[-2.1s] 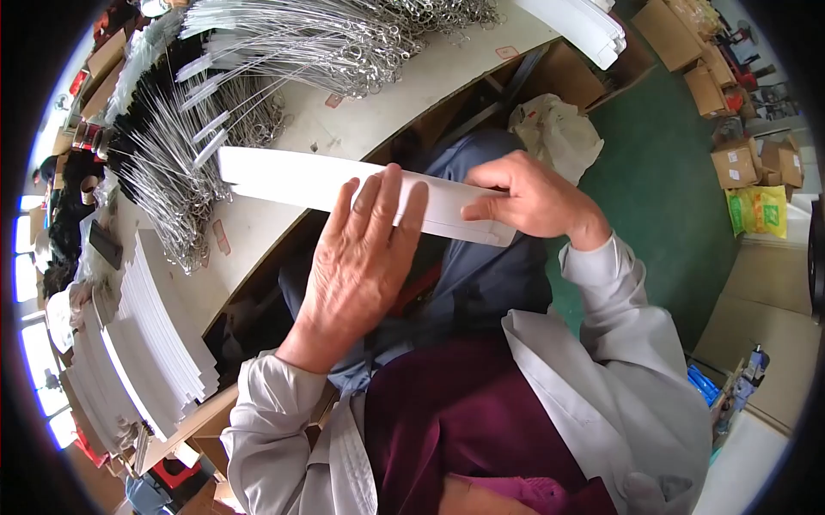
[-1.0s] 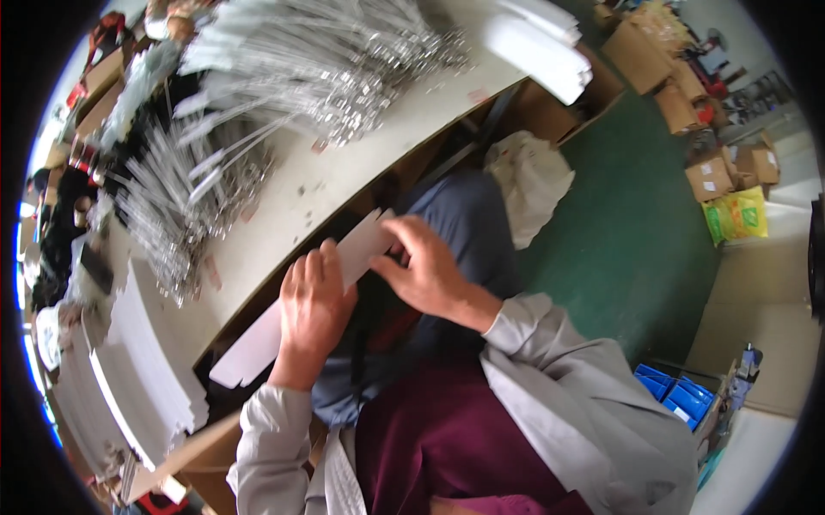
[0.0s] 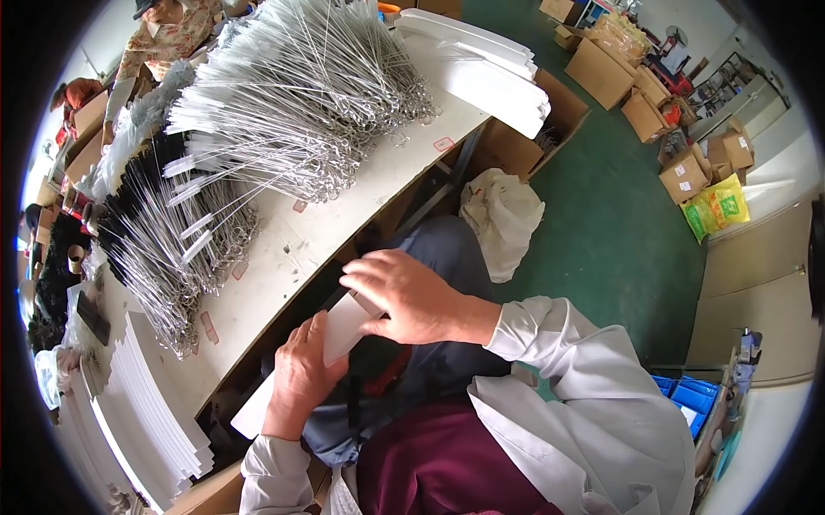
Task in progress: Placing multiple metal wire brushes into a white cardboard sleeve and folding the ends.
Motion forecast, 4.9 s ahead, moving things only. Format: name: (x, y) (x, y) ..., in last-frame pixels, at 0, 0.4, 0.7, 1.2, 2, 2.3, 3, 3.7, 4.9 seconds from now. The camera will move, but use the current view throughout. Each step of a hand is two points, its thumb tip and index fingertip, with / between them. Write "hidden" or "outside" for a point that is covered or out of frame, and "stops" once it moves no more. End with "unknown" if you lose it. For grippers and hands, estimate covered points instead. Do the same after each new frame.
white cardboard sleeve: (309, 360) (324, 352) (331, 347) (322, 331) (268, 296) (272, 300) (306, 363) (330, 360) (355, 369)
left hand: (340, 354)/(326, 314) (354, 353)/(341, 321) (337, 370)/(317, 333) (320, 364)/(293, 324) (273, 311)/(243, 287) (288, 326)/(248, 292) (320, 372)/(287, 338) (348, 366)/(307, 334) (371, 366)/(326, 345)
right hand: (362, 321)/(346, 273) (366, 345)/(350, 313) (370, 341)/(355, 308) (355, 332)/(327, 296) (301, 291)/(271, 262) (304, 306)/(271, 270) (316, 330)/(293, 325) (334, 344)/(337, 342) (345, 360)/(344, 354)

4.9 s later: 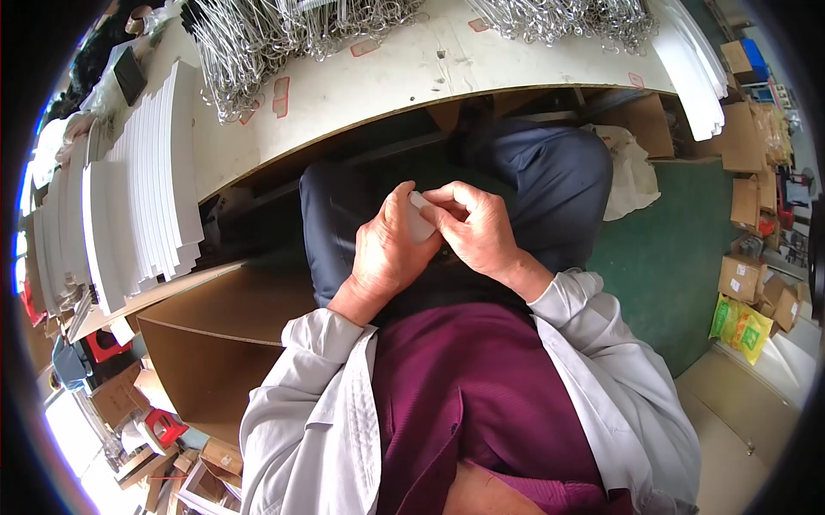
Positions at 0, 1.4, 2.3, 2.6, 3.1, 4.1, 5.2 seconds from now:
white cardboard sleeve: (416, 223) (415, 219) (320, 104) (332, 94) (317, 102) stops
left hand: (441, 228)/(408, 180) (428, 224)/(411, 196) (306, 132)/(287, 88) (293, 52)/(281, 44) (288, 29)/(282, 36) (211, 12)/(219, 11) (134, 8)/(131, 11)
right hand: (425, 207)/(425, 200) (422, 223)/(419, 192) (453, 73)/(462, 56) (425, 46)/(433, 29) outside (269, 12)/outside (291, 8)/outside

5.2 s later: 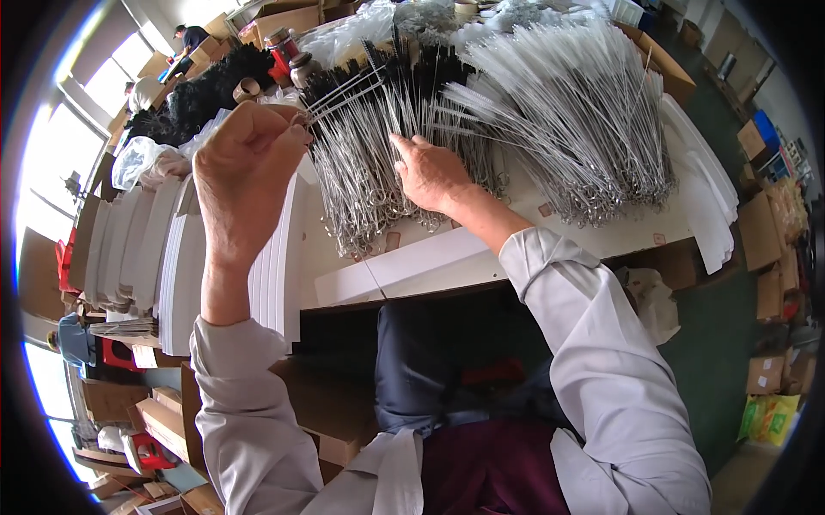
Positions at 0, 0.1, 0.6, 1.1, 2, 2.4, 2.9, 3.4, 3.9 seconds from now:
bunch of black-bristled wire brushes: (351, 93) (361, 93) (309, 144) (334, 327) (611, 285) (641, 330) (677, 245) (644, 204) (633, 187)
left hand: (303, 132)/(299, 133) (296, 137)/(293, 138) (162, 138)/(183, 127) (244, 209)/(266, 211) (602, 229)/(593, 243) (614, 419)/(617, 409) (588, 255)/(588, 247) (591, 193)/(593, 174) (594, 197)/(611, 184)
right hand: (401, 162)/(397, 136) (402, 161)/(399, 135) (414, 153)/(408, 145) (396, 274)/(377, 182) (582, 308)/(576, 303) (640, 320)/(604, 313) (667, 256)/(645, 251) (632, 206)/(619, 209) (613, 193)/(607, 203)

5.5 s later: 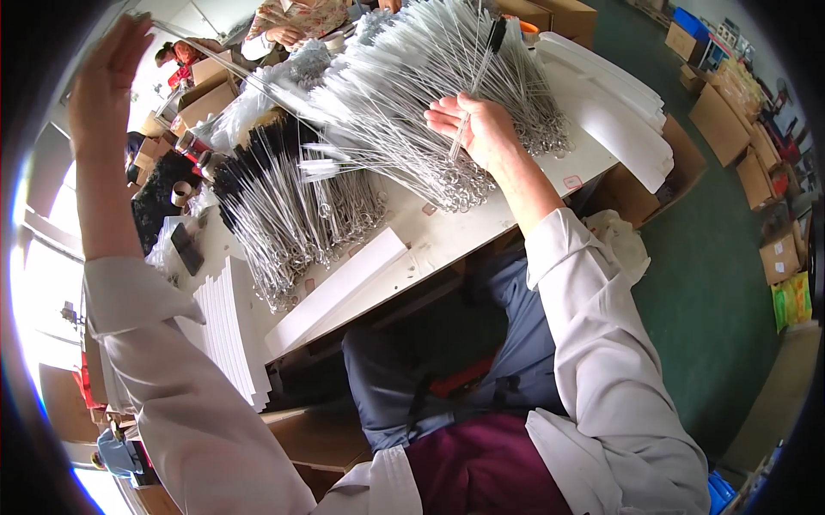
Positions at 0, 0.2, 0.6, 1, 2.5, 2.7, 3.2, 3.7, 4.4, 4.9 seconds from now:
white cardboard sleeve: (335, 288) (335, 288) (335, 288) (335, 288) (351, 291) (345, 291) (260, 307) (273, 321) (295, 344) (338, 353)
bunch of black-bristled wire brushes: (474, 93) (478, 89) (353, 167) (336, 250) (469, 267) (476, 262) (405, 350) (408, 353) (394, 345) hidden
bunch of white-bristled wire brushes: (239, 71) (248, 116) (293, 244) (350, 300) (474, 273) (481, 268) (425, 348) (425, 354) (414, 346) hidden
right hand: (458, 92)/(440, 102) (467, 93)/(451, 106) (349, 180)/(336, 206) (371, 291)/(359, 318) (496, 292)/(493, 299) (507, 293)/(502, 299) (466, 361)/(467, 363) (461, 361)/(466, 360) (424, 363)/(432, 341) (397, 352)/(408, 345)

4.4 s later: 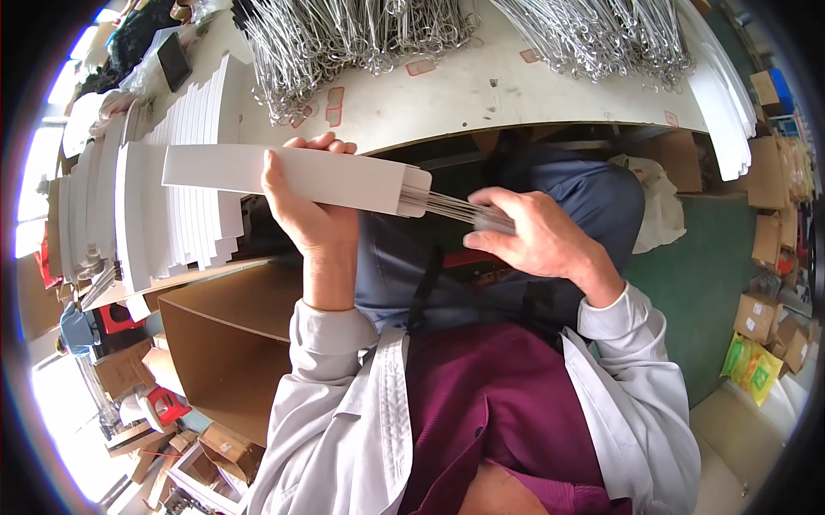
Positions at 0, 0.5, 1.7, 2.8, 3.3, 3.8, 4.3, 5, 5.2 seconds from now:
white cardboard sleeve: (294, 174) (356, 195) (405, 262) (439, 253) (445, 253) stops
left hand: (271, 155)/(309, 140) (382, 207)/(405, 200) (442, 259)/(424, 219) (452, 264)/(424, 226) (474, 267)/(450, 214) (474, 263)/(453, 222) (465, 260)/(438, 216) (466, 259)/(444, 224) (464, 258)/(440, 224)
right hand: (469, 236)/(480, 211) (441, 212)/(450, 208) (480, 211)/(479, 207) (454, 253)/(457, 214) (474, 248)/(455, 235) (472, 241)/(468, 211) (453, 245)/(455, 229) (459, 230)/(465, 236) (455, 232)/(460, 241)

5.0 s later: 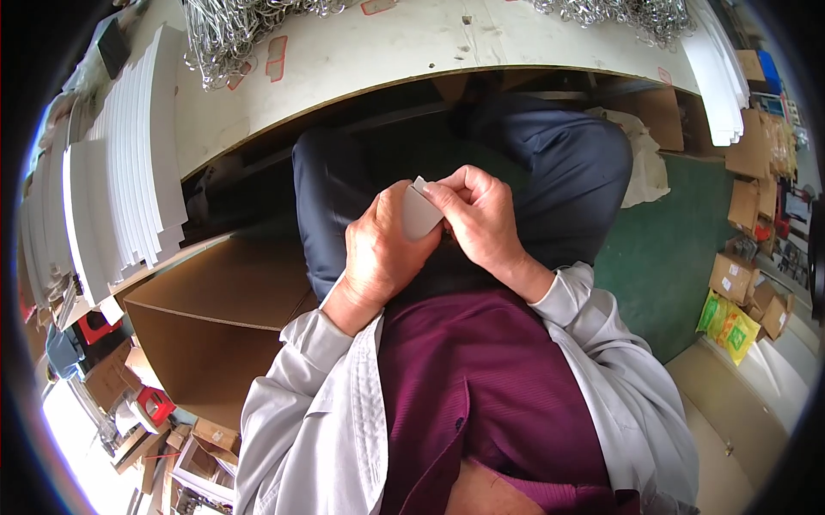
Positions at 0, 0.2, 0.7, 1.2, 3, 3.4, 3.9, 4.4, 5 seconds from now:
white cardboard sleeve: (418, 216) (412, 217) (399, 215) (364, 251) (75, 195) (64, 191) stops
left hand: (435, 220)/(408, 182) (432, 219)/(404, 182) (417, 213)/(389, 177) (416, 211)/(399, 178) (89, 217)/(77, 209) (85, 222)/(64, 225) (144, 176)/(119, 150) (234, 125)/(217, 80) unknown
right hand: (426, 188)/(433, 194) (421, 191)/(428, 200) (411, 217)/(408, 178) (418, 206)/(402, 174) (486, 149)/(482, 145) (667, 119)/(681, 113) (699, 113)/(719, 101) (699, 125)/(721, 112) (699, 128)/(721, 123)

